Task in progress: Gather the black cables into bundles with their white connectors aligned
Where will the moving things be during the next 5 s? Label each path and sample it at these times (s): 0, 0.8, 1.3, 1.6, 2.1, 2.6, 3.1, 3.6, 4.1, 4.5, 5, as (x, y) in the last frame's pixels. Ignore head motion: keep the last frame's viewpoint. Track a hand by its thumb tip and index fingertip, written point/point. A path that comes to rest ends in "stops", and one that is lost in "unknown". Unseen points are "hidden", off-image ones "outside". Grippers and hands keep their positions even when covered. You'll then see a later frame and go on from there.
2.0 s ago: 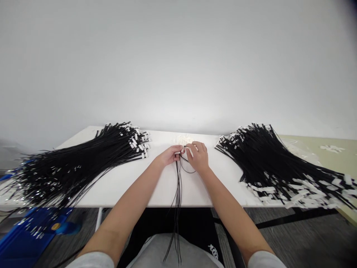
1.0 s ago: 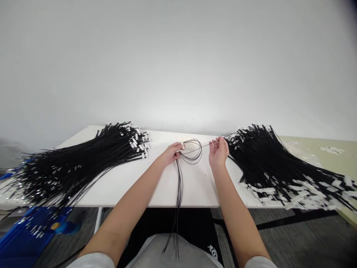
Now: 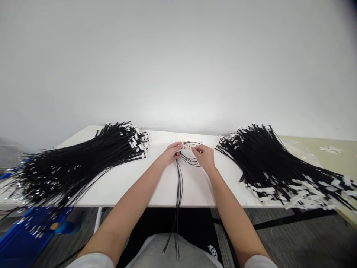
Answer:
left hand: (184, 145)/(184, 145) (184, 145)/(184, 145) (185, 146)/(185, 147) (185, 148)/(186, 148) (185, 149)/(185, 148) (182, 144)/(181, 145) (178, 140)/(179, 141) (177, 142)/(176, 143) stops
right hand: (194, 148)/(194, 152) (193, 150)/(192, 153) (192, 149)/(190, 149) (191, 149)/(189, 150) (190, 149)/(189, 150) (186, 154)/(185, 156) (181, 158)/(179, 159) (176, 161)/(175, 161) (179, 159)/(177, 161) (179, 157)/(179, 160) (196, 146)/(192, 147)

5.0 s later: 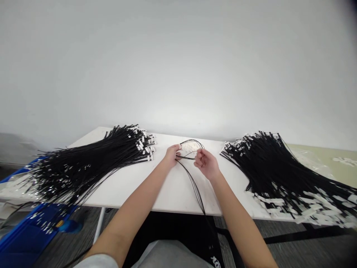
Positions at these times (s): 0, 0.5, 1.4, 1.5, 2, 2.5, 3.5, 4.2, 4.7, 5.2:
black wire bundle with white connectors: (182, 159) (184, 160) (185, 162) (185, 163) (185, 164) (184, 167) (184, 160) stops
left hand: (182, 146)/(180, 146) (183, 145)/(182, 147) (187, 147)/(187, 148) (187, 147)/(187, 148) (188, 148)/(188, 150) (190, 152)/(189, 153) (184, 149)/(182, 151) (186, 149)/(183, 150) stops
right hand: (202, 150)/(198, 152) (232, 143)/(228, 141) (196, 152)/(195, 153) (196, 152)/(195, 153) (196, 154)/(193, 154) (193, 156)/(191, 156) (183, 165)/(181, 165) (183, 164)/(183, 165) (210, 147)/(205, 148) (222, 143)/(219, 141)

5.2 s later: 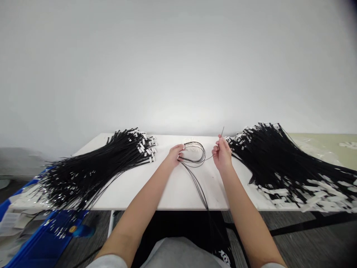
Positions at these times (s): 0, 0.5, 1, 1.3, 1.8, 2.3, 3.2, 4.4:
right hand: (221, 139)/(219, 136) (198, 151)/(197, 153) (198, 152)/(197, 153) (199, 152)/(197, 153) (200, 151)/(199, 151) (199, 152)/(198, 153) (198, 153)/(196, 154) (199, 151)/(198, 150)

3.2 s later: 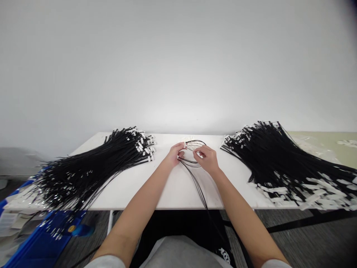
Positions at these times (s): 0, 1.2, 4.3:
black wire bundle with white connectors: (185, 160) (185, 162) (187, 173)

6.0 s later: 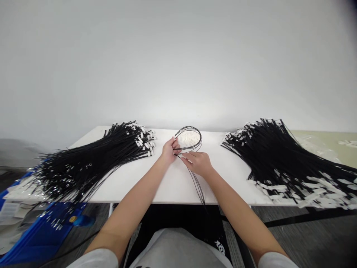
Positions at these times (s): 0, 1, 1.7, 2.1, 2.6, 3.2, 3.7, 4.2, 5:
left hand: (176, 136)/(176, 140) (175, 135)/(176, 139) (176, 135)/(177, 140) (176, 135)/(177, 140) (178, 136)/(179, 141) (182, 139)/(184, 143) (173, 134)/(175, 137) (175, 134)/(177, 138) (177, 135)/(179, 139)
right hand: (184, 158)/(184, 156) (183, 160)/(181, 154) (184, 164)/(184, 166) (175, 178)/(175, 182) (193, 152)/(193, 152) (202, 141)/(202, 141) (204, 145)/(206, 144) (181, 158)/(180, 159) (182, 157)/(181, 156)

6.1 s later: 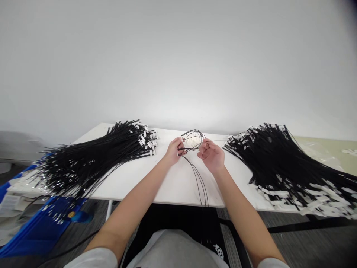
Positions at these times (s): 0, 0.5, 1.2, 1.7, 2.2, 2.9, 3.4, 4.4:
black wire bundle with white connectors: (186, 151) (187, 154) (187, 154) (187, 155) (187, 155) (187, 156) (188, 158) (187, 151)
left hand: (182, 137)/(183, 142) (184, 139)/(186, 143) (186, 142)/(187, 144) (186, 141)/(187, 144) (187, 141)/(188, 145) (188, 142)/(190, 146) (190, 145)/(191, 149) (184, 139)/(186, 143)
right hand: (210, 142)/(203, 142) (219, 137)/(213, 135) (199, 148)/(197, 146) (202, 148)/(202, 148) (203, 148)/(202, 149) (199, 148)/(198, 148) (196, 150)/(193, 150) (187, 156)/(187, 155)

